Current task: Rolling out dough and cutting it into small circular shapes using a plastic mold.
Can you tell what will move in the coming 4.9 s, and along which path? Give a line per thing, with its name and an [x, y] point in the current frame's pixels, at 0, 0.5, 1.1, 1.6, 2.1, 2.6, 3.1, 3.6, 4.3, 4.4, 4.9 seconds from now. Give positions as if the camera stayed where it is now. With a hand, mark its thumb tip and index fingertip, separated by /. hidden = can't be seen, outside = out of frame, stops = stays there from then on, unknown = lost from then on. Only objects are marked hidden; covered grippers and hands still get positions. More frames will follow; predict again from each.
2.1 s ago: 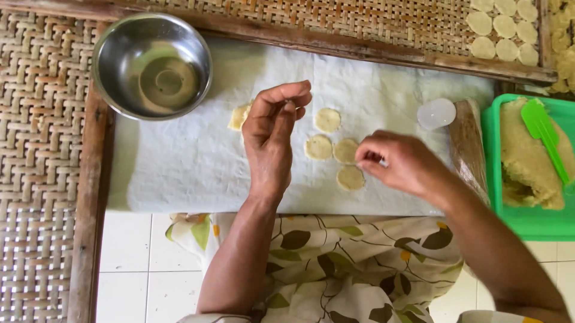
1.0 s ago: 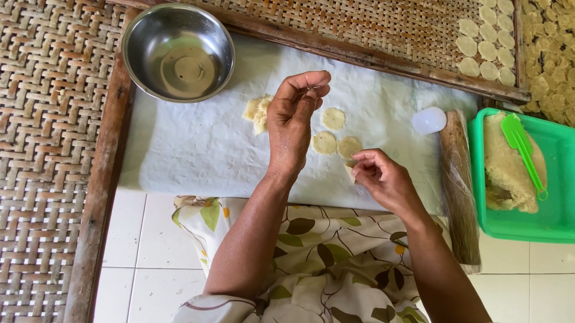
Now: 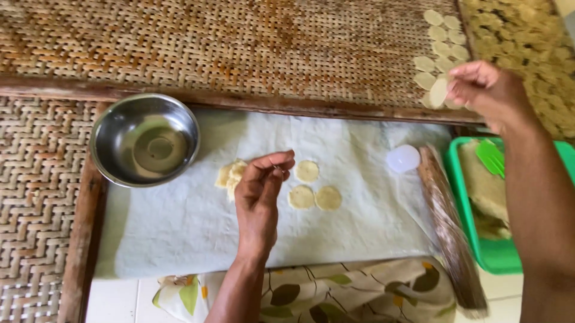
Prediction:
round dough disc: [438, 92] [409, 38] [422, 47] [417, 29] [421, 46] [420, 46] [417, 42] stops
left hand: [277, 172]/[283, 159] [287, 172]/[296, 161] [285, 176]/[293, 164] [286, 177]/[295, 165] [288, 178]/[296, 166] [288, 180]/[296, 168] [290, 180]/[298, 168] [290, 181]/[298, 168] [290, 181]/[298, 169] [290, 181]/[298, 169] [285, 172]/[291, 162]
right hand: [450, 87]/[448, 78] [423, 33]/[425, 26] [435, 44]/[436, 39] [428, 23]/[428, 20] [434, 43]/[435, 40] [432, 44]/[433, 38] [430, 38]/[430, 33] [441, 53]/[435, 43] [444, 59]/[436, 40] [444, 60]/[437, 39] [440, 51]/[436, 42]

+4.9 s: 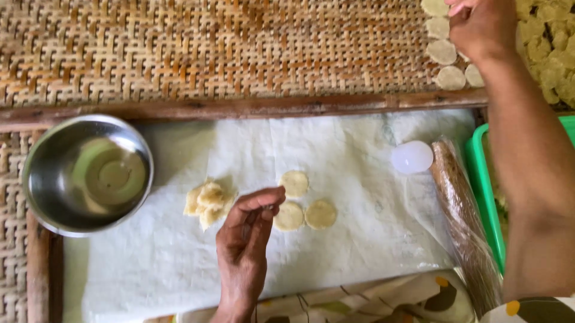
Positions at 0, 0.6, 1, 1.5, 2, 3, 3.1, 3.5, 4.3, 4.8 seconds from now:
round dough disc: [320, 214] [320, 214] [314, 225] [314, 224] [319, 212] [327, 208] [329, 215] [328, 223] [460, 2] outside
left hand: [270, 211]/[276, 197] [257, 215]/[263, 197] [258, 217]/[264, 199] [260, 217]/[266, 199] [262, 218]/[270, 200] [276, 208]/[301, 180] [279, 214]/[304, 182] [290, 220]/[309, 186] [278, 231]/[280, 193] [282, 226]/[284, 204]
right hand: [458, 24]/[453, 13] [325, 232]/[328, 224] [316, 240]/[311, 232] [317, 239]/[310, 222] [326, 223]/[317, 204] [359, 218]/[352, 198] [360, 213]/[351, 193] [345, 224]/[339, 201] outside outside

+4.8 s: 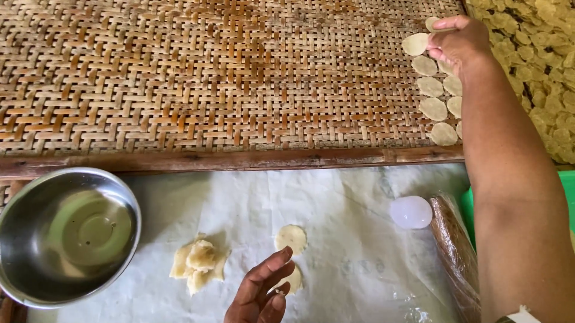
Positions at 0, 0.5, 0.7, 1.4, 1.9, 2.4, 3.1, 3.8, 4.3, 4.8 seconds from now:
round dough disc: [416, 44] [412, 32] [410, 41] [420, 45] [408, 50] stops
round dough disc: [290, 279] [290, 279] [290, 279] [290, 279] [290, 279] [290, 279] [290, 279] [269, 290] [305, 273] [288, 260]
left hand: [279, 289]/[280, 261] [281, 288]/[282, 262] [282, 288]/[282, 261] [282, 292]/[283, 264] [280, 301]/[285, 274] outside outside outside [270, 264]/[310, 257] [242, 276]/[273, 246]
right hand: [431, 39]/[434, 27] [425, 26]/[425, 15] [424, 32]/[425, 22] [441, 43]/[435, 32] [449, 53]/[437, 43] [346, 161]/[349, 158] [277, 283]/[271, 271] [270, 301]/[266, 291] [311, 314]/[300, 311] [315, 305]/[308, 281]

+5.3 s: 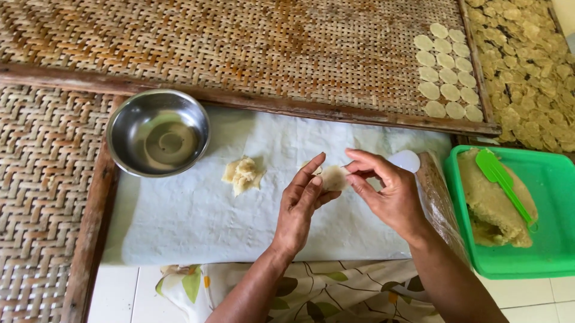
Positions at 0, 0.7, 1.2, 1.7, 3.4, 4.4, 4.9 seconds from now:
round dough disc: [333, 179] [457, 16] [442, 14] [438, 9] [428, 27] stops
left hand: [317, 177]/[324, 156] [296, 196]/[305, 185] [288, 214]/[296, 211] [287, 215]/[294, 216] [345, 234]/[351, 233] [348, 284]/[349, 276] [335, 267]/[345, 269]
right hand: [351, 178]/[353, 149] [464, 14]/[464, 1] [453, 15]/[455, 7] [452, 1]/outside [438, 36]/[438, 32] [314, 185]/[302, 173] [309, 189]/[298, 171]

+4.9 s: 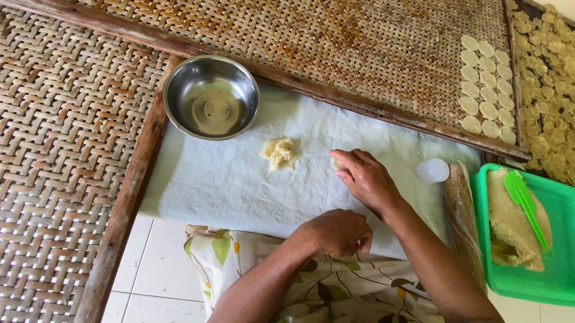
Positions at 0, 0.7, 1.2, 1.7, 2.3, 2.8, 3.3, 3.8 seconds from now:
round dough disc: [339, 162] [360, 155] [367, 172] [392, 164] [436, 114] [446, 121] [439, 115] [447, 122]
left hand: [350, 249]/[359, 251] [350, 181]/[340, 160] [353, 181]/[353, 147] [355, 185]/[357, 149] [351, 187]/[359, 157] stops
right hand: [339, 171]/[333, 152] [380, 156]/[376, 138] [395, 160]/[384, 146] [411, 160]/[409, 142] [455, 111]/[455, 100] [464, 118]/[463, 110] [459, 109]/[456, 100] [465, 120]/[464, 112]

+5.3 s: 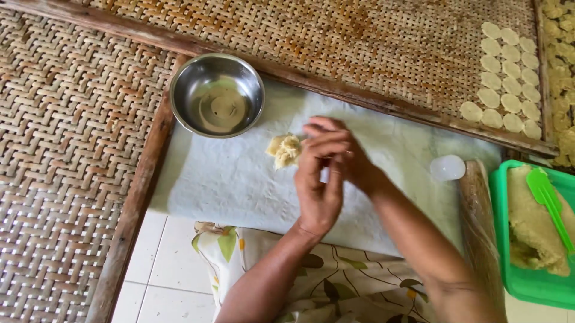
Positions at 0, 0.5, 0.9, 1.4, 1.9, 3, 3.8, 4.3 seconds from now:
clump of dough scraps: [285, 150] [311, 162] [358, 182] [377, 175] stops
green plastic spatula: [549, 199] [549, 199] [549, 199] [549, 199] [549, 199] [570, 212] outside outside
left hand: [346, 158]/[349, 148] [291, 130]/[290, 119] [329, 130]/[326, 121] [372, 169]/[371, 164] [355, 161]/[355, 170] [359, 153]/[349, 163] [367, 158]/[358, 158] [366, 157]/[356, 152]
right hand: [317, 144]/[313, 124] [319, 172]/[324, 145] [378, 184]/[379, 176] [479, 247]/[503, 234] [542, 216]/[554, 205] [566, 221]/[574, 219] outside outside

